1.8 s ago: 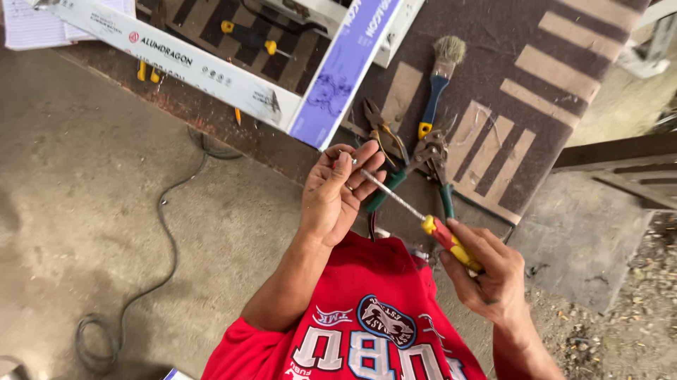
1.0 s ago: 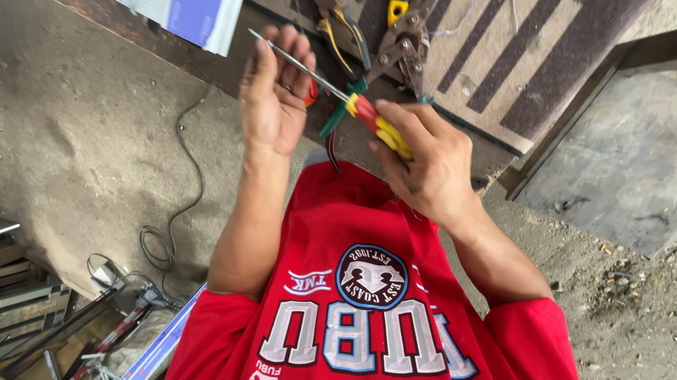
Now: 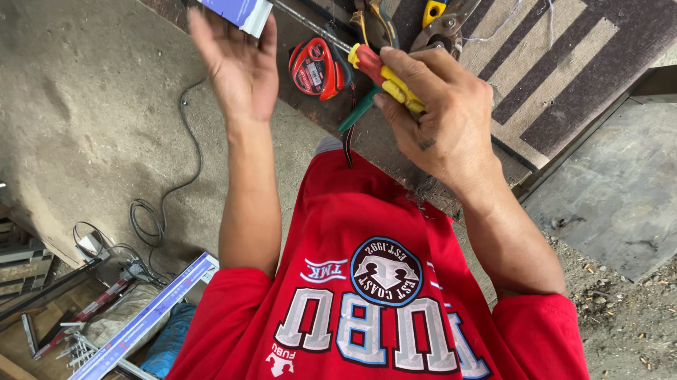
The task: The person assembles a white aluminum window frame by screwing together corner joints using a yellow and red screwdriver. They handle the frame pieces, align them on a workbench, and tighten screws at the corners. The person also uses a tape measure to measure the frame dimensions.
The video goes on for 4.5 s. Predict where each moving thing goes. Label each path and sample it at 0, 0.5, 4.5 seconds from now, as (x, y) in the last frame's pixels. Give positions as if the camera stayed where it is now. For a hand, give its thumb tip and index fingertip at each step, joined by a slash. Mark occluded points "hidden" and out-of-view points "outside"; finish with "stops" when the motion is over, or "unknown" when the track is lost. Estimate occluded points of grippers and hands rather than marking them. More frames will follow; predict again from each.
yellow and red screwdriver: (358, 56) (361, 49) (405, 16)
left hand: (189, 24)/outside (213, 34)/outside unknown
right hand: (380, 96)/(390, 53) (389, 92)/(395, 48) (433, 54)/(431, 18)

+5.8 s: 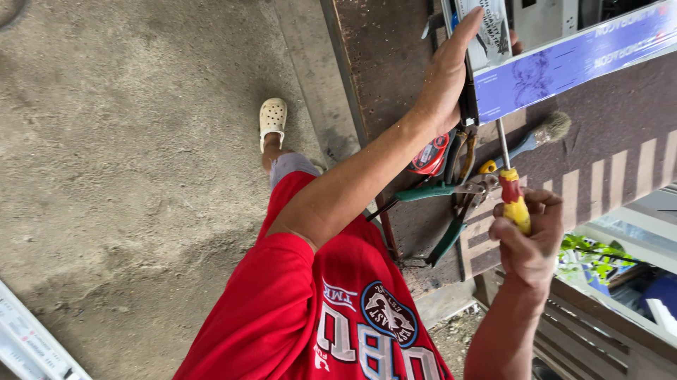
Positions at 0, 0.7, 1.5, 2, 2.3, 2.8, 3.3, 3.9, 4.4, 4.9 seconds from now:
yellow and red screwdriver: (509, 177) (498, 175) (497, 172) (504, 172) (505, 172) (494, 171) (500, 171) (499, 171) (485, 166) (474, 165)
white aluminum window frame with purple film: (502, 82) (495, 72) (492, 68) (490, 74) (488, 74) (488, 72) (490, 74) (492, 75) (476, 68) (465, 75)
left hand: (470, 24)/(508, 30) (453, 2)/(503, 28) (451, 2)/(500, 26) (490, 36)/(493, 33) (489, 39)/(493, 32) (487, 40)/(488, 41) (491, 43)/(479, 46) (493, 44)/(483, 47) (477, 41)/(467, 37) (463, 44)/(467, 25)
right hand: (511, 210)/(526, 194) (498, 209)/(512, 192) (504, 198)/(510, 186) (508, 208)/(521, 194) (528, 206)/(510, 195) (517, 200)/(498, 190) (509, 203)/(507, 184) (516, 199)/(502, 184) (497, 201)/(495, 186) (489, 199)/(488, 181)

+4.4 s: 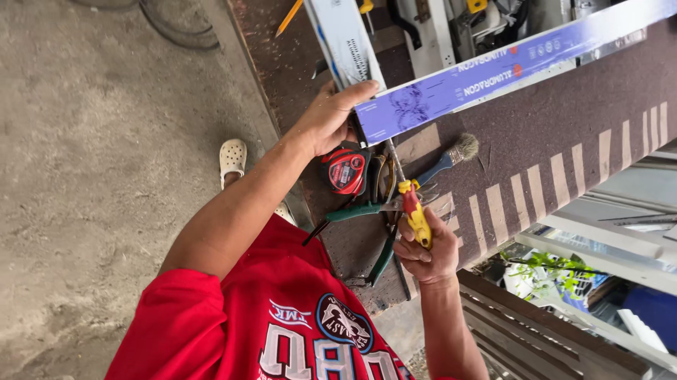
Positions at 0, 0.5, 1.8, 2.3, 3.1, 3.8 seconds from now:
yellow and red screwdriver: (406, 188) (396, 187) (404, 195) (403, 191) (392, 194) (396, 192)
white aluminum window frame with purple film: (381, 108) (373, 113) (377, 121) (383, 120) (378, 118) (372, 124)
left hand: (372, 87)/(373, 84) (363, 90)/(370, 75) (370, 102)/(374, 94) (375, 119)/(373, 109) (370, 110)/(372, 109) (362, 111)/(355, 103)
right hand: (418, 218)/(418, 205) (411, 216)/(411, 201) (410, 225)/(410, 212) (415, 223)/(412, 209) (405, 209)/(388, 205) (395, 219)/(403, 208)

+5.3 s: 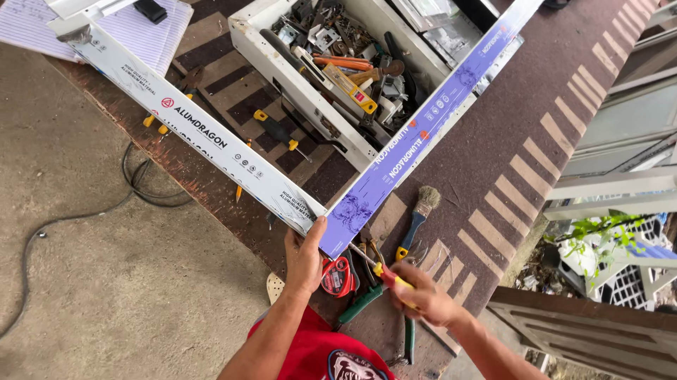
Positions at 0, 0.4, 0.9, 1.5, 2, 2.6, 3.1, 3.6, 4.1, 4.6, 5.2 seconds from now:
yellow and red screwdriver: (381, 270) (371, 274) (353, 271) (362, 275) (385, 270) (385, 270) (389, 272) (391, 271) (391, 272) (387, 268) (384, 271)
white aluminum window frame with purple film: (333, 225) (326, 230) (316, 229) (305, 228) (340, 227) stops
left hand: (319, 222)/(316, 213) (306, 226)/(293, 214) unknown
right hand: (393, 290)/(395, 281) (386, 276)/(373, 292) (363, 279)/(352, 278) (374, 268)/(358, 292) (397, 275)/(382, 275) (395, 277)/(383, 274) (398, 276)/(389, 277) (399, 280)/(390, 282) (405, 278)/(392, 280) (402, 282)/(393, 276) (402, 274)/(388, 285)

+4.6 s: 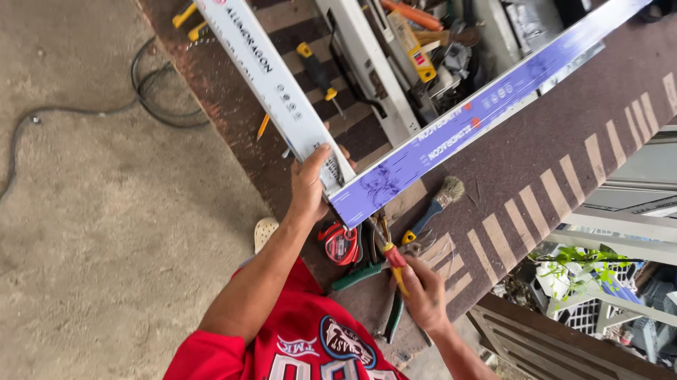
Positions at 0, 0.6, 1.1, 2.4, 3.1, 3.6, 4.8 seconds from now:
left hand: (325, 147)/(328, 124) (322, 148)/(325, 125) (318, 148)/(324, 127) (328, 147)/(334, 128) (345, 202)/(325, 179) (294, 150)/(285, 137) (324, 140)/(331, 124)
right hand: (401, 267)/(391, 258) (403, 259)/(384, 265) (394, 264)/(376, 257) (405, 273)/(403, 252) (398, 283)/(413, 262) (407, 278)/(404, 257) (401, 274)/(408, 260)

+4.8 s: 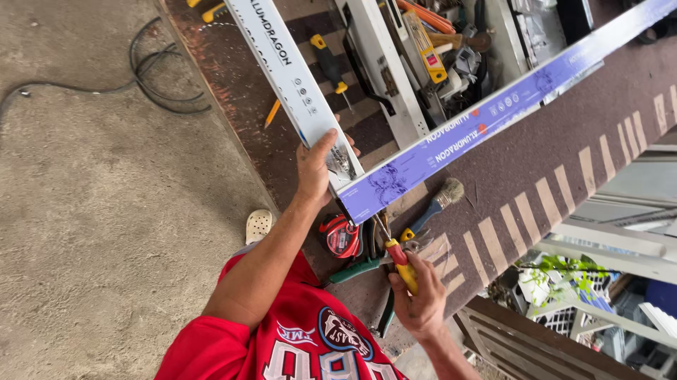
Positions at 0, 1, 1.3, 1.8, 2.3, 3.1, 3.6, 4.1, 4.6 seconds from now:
yellow and red screwdriver: (391, 245) (390, 246) (396, 249) (395, 246) (402, 245) (431, 231) (332, 183) (49, 11) outside
white aluminum window frame with purple film: (362, 190) (358, 191) (365, 193) (366, 190) (373, 189) (392, 198) (362, 190) stops
left hand: (332, 134)/(339, 119) (329, 134)/(337, 118) (334, 136)/(341, 119) (333, 135)/(347, 134) (336, 134)/(347, 120) (349, 148)/(360, 151) (247, 174)/(275, 137) outside outside
right hand: (398, 271)/(406, 258) (401, 264)/(397, 245) (403, 268)/(400, 244) (413, 260)/(396, 243) (417, 264)/(400, 247) (407, 235)/(411, 233) (289, 174)/(307, 153) outside outside

